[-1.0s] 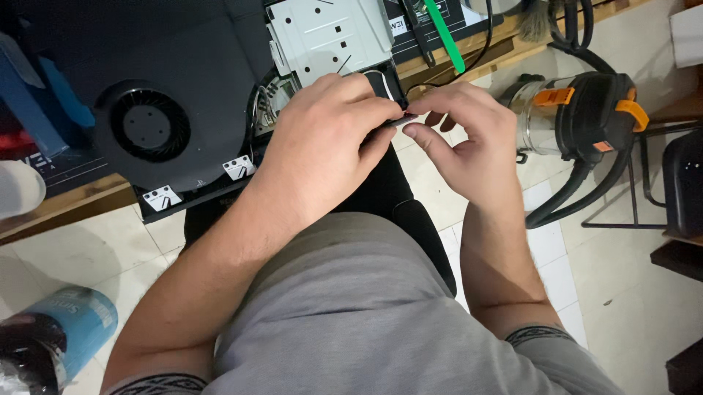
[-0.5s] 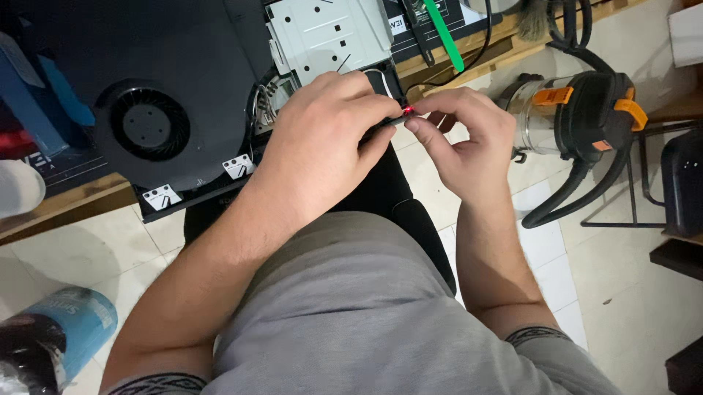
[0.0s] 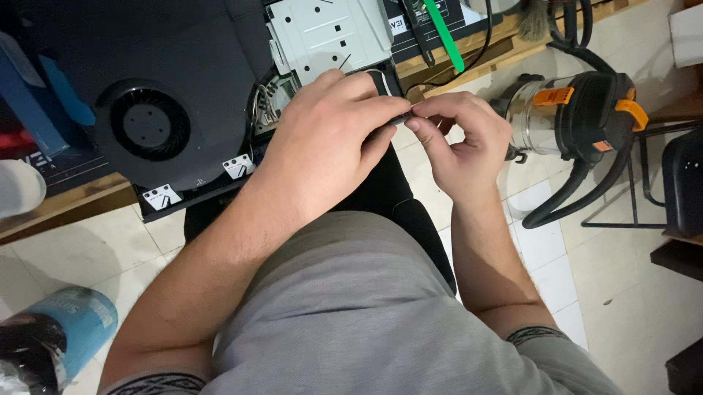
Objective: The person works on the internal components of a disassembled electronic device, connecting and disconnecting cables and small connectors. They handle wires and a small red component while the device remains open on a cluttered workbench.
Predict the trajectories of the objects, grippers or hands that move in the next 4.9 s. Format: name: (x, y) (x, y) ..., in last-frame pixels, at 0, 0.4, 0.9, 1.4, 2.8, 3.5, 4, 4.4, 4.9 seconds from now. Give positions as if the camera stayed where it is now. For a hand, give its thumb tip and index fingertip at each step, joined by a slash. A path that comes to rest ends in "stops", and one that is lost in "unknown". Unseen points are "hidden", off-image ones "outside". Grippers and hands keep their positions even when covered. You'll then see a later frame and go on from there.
left hand: (392, 124)/(406, 110) (391, 122)/(405, 113) (390, 126)/(409, 111) (390, 121)/(407, 110) (392, 119)/(403, 95) (383, 95)/(380, 107) (383, 99)/(387, 102) (386, 99)/(390, 103) (389, 98)/(395, 99)
right hand: (407, 113)/(417, 116) (408, 112)/(419, 116) (406, 116)/(418, 114) (407, 117)/(418, 119) (408, 116)/(419, 116) (409, 115)/(413, 113) (405, 122)/(416, 110) (405, 120)/(419, 118) (412, 100)/(416, 100)

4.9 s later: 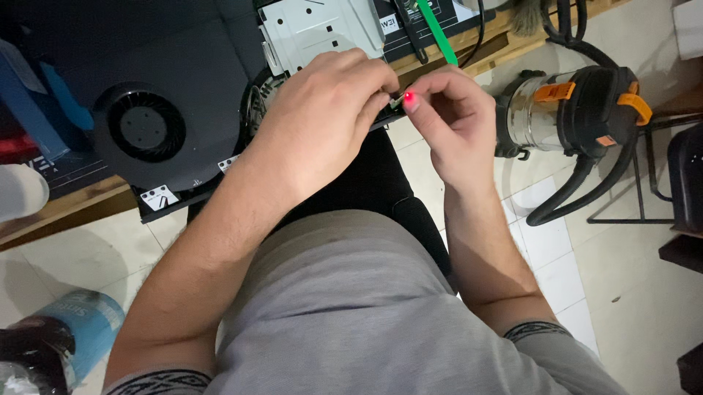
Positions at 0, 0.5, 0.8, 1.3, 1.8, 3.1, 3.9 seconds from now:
small green circuit board with red LED: (402, 99) (401, 92) (400, 94) (397, 89) (398, 86) (393, 91) (385, 105)
black tweezers: (411, 31) (411, 31) (411, 31) (411, 31) (411, 31) (421, 29) (419, 135)
left hand: (381, 96)/(387, 97) (388, 99)/(389, 96) (388, 100)/(380, 104) (388, 101)/(383, 92) (390, 98)/(381, 97) (379, 102)/(385, 93) (373, 115)/(378, 106)
right hand: (404, 97)/(409, 97) (401, 96)/(408, 90) (397, 95)/(407, 94) (408, 116)/(413, 87) (401, 123)/(399, 91) (411, 53)/(417, 14) (415, 139)/(414, 124)

